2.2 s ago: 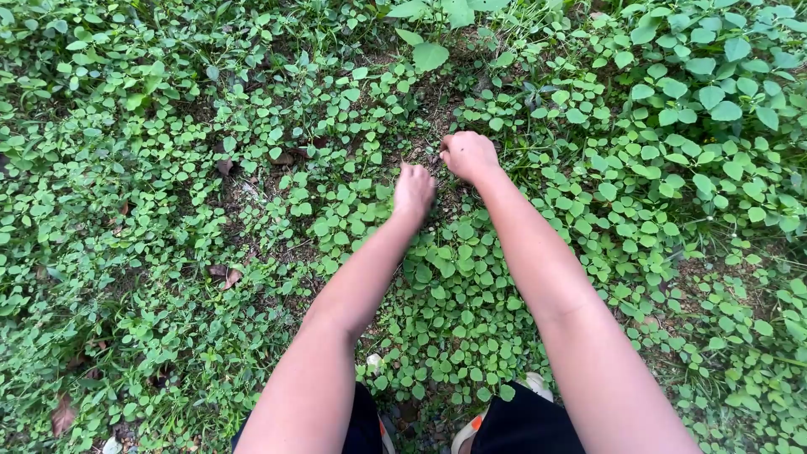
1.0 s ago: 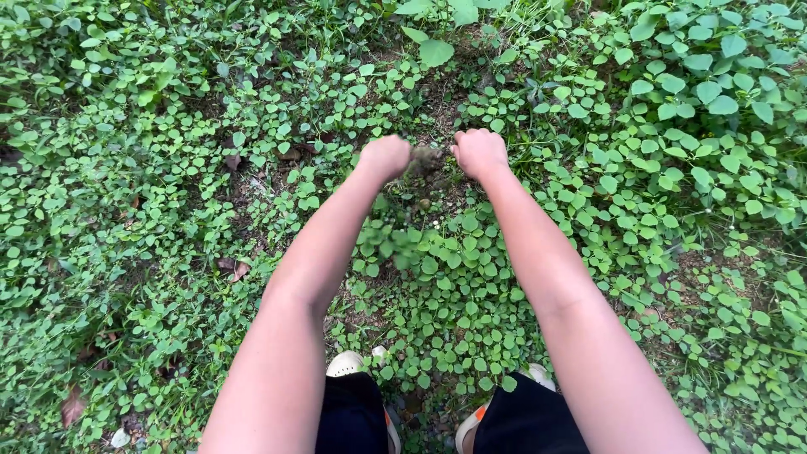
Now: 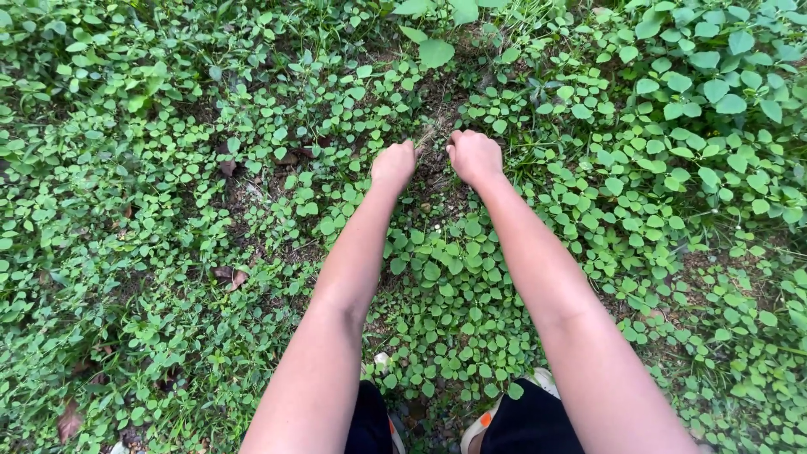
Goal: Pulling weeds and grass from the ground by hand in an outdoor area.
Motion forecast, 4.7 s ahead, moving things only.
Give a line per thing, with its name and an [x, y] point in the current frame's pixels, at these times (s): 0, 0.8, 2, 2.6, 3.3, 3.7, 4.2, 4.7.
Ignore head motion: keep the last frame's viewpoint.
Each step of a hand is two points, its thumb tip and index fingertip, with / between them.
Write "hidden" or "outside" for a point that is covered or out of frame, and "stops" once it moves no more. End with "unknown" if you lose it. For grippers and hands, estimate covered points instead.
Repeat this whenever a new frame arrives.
bunch of weeds with roots: [421, 141] [402, 182] [426, 205] [393, 168] [482, 94] [519, 45] [533, 11] [533, 11]
left hand: [419, 152]/[407, 157] [393, 202]/[386, 204] [432, 230]/[426, 227] [395, 178]/[384, 184] [457, 130]/[460, 109] [401, 134]/[400, 122] [397, 132]/[398, 124] [413, 116]/[427, 94]
right hand: [448, 148]/[453, 147] [447, 153]/[452, 151] [449, 152]/[457, 148] [451, 146]/[457, 144] [474, 91]/[465, 97] outside/[538, 25] [438, 102]/[434, 94] [443, 107]/[437, 101]

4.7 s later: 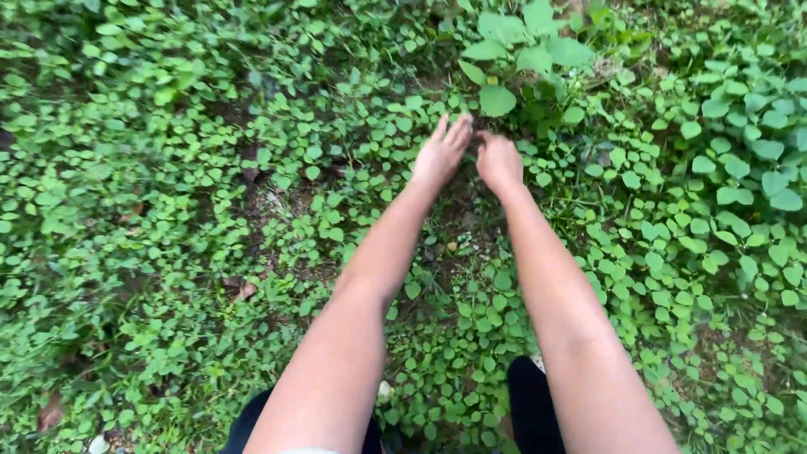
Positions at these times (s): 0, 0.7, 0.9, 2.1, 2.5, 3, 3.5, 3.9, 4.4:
handful of leafy weeds: hidden [410, 125] [389, 141] [434, 129] [461, 153] [607, 69] hidden hidden hidden
left hand: [452, 152]/[469, 132] [432, 147]/[428, 138] [424, 152]/[421, 152] [423, 139]/[432, 140] [467, 137]/[458, 153] [610, 101]/[591, 58] [530, 120]/[533, 105] [509, 164]/[507, 153] [525, 185]/[509, 171]
right hand: [483, 147]/[477, 139] [484, 141]/[480, 136] [485, 144]/[480, 142] [490, 147]/[486, 148] [478, 141]/[464, 147] [628, 78]/[592, 70] [514, 177]/[508, 162] [550, 176]/[550, 178] [576, 175]/[573, 181]

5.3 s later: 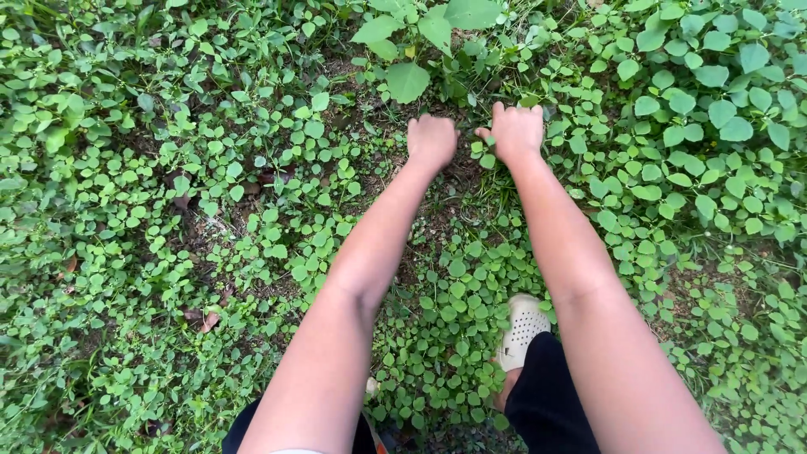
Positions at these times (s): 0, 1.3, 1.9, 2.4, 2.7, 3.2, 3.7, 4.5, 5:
small clump of leafy weeds: [520, 103] [539, 62] [507, 76] hidden hidden hidden hidden hidden hidden
small clump of leafy weeds: hidden hidden hidden hidden [533, 104] [525, 130] [515, 51] hidden hidden
left hand: [454, 136]/[446, 139] [452, 106]/[442, 99] [459, 129]/[446, 119] [481, 124]/[474, 112] [475, 133]/[467, 117] [466, 130]/[456, 120] [480, 126]/[471, 119] [456, 143]/[449, 138] [456, 147]/[449, 140]
right hand: [480, 133]/[503, 118] [549, 72]/[548, 82] [517, 16]/[536, 14] [510, 121]/[532, 101] [523, 120]/[525, 114] [530, 143]/[530, 145] [503, 11]/[507, 2] [490, 160]/[500, 148] [492, 179]/[507, 183]

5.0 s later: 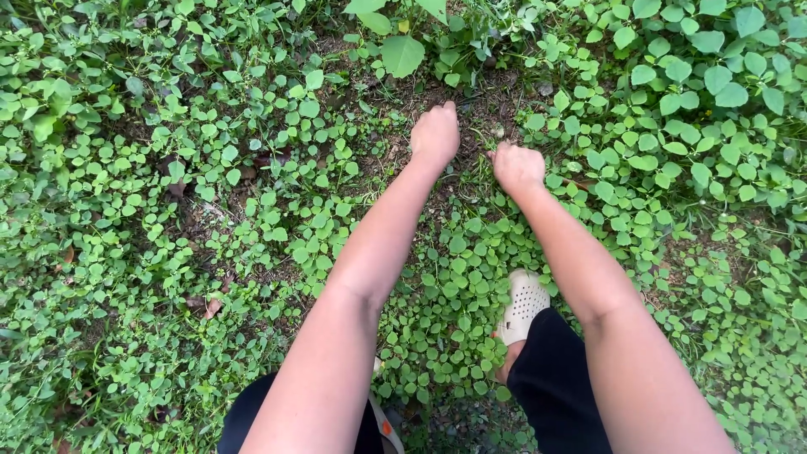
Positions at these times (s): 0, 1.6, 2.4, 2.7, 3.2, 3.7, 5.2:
tuft of grass: [492, 154] hidden [487, 26] [487, 26] hidden hidden hidden
small tuft of grass with soil: hidden hidden [490, 166] [498, 164] [490, 89] [468, 22] hidden
left hand: [455, 127]/[447, 120] [432, 96]/[435, 80] [449, 136]/[444, 129] [448, 133]/[441, 128] [444, 115]/[435, 108] [424, 115]/[427, 106] [482, 124]/[471, 116]

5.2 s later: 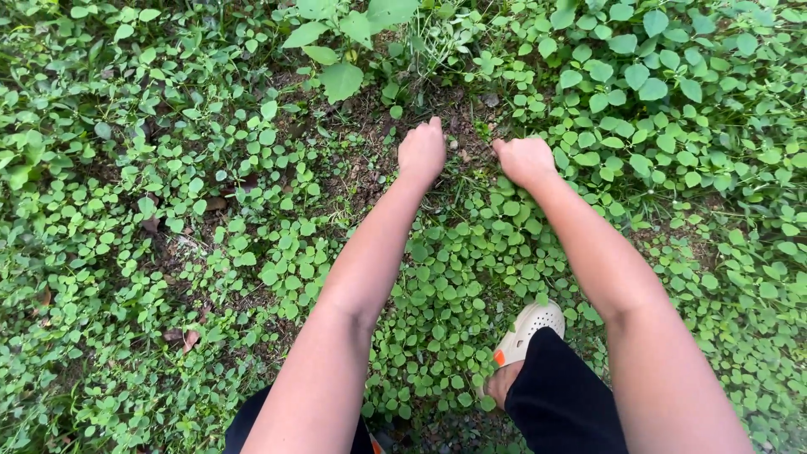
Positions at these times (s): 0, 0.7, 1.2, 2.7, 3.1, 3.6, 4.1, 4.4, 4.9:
bundle of grass and leafy weeds: [489, 136] [487, 155] [485, 166] hidden [504, 111] [514, 114] [458, 97] [472, 76] [468, 87]
left hand: [445, 139]/[434, 133] [440, 139]/[432, 133] [439, 147]/[435, 142] [419, 146]/[424, 133] [410, 142]/[415, 130] [416, 122]/[408, 118] [404, 126]/[409, 116] [398, 130]/[406, 119] [415, 118]/[404, 112]
right hand: [502, 151]/[504, 156] [474, 165]/[487, 148] [494, 180]/[497, 182] [507, 112]/[516, 100] [521, 125]/[524, 113] [530, 106]/[537, 113] [469, 91]/[468, 88] [474, 91]/[485, 94] [478, 101]/[482, 105]

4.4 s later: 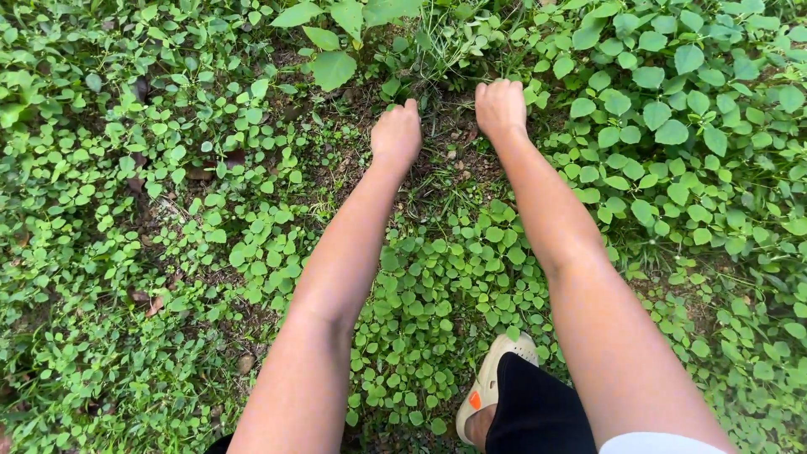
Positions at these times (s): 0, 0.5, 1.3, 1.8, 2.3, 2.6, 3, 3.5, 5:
bundle of grass and leafy weeds: [485, 83] [481, 94] [490, 87] [462, 67] [470, 35] [469, 35] [449, 45] stops
left hand: [397, 127]/[408, 117] [418, 118]/[408, 109] [412, 117]/[422, 105] [460, 116]/[463, 72] [426, 53]/[432, 32] [456, 62]/[428, 10] [471, 121]/[480, 108] [488, 102]/[488, 82] [466, 127]/[474, 114]
right hand: [485, 99]/[496, 104] [489, 111]/[493, 115] [504, 110]/[502, 114] [474, 105]/[470, 98] unknown

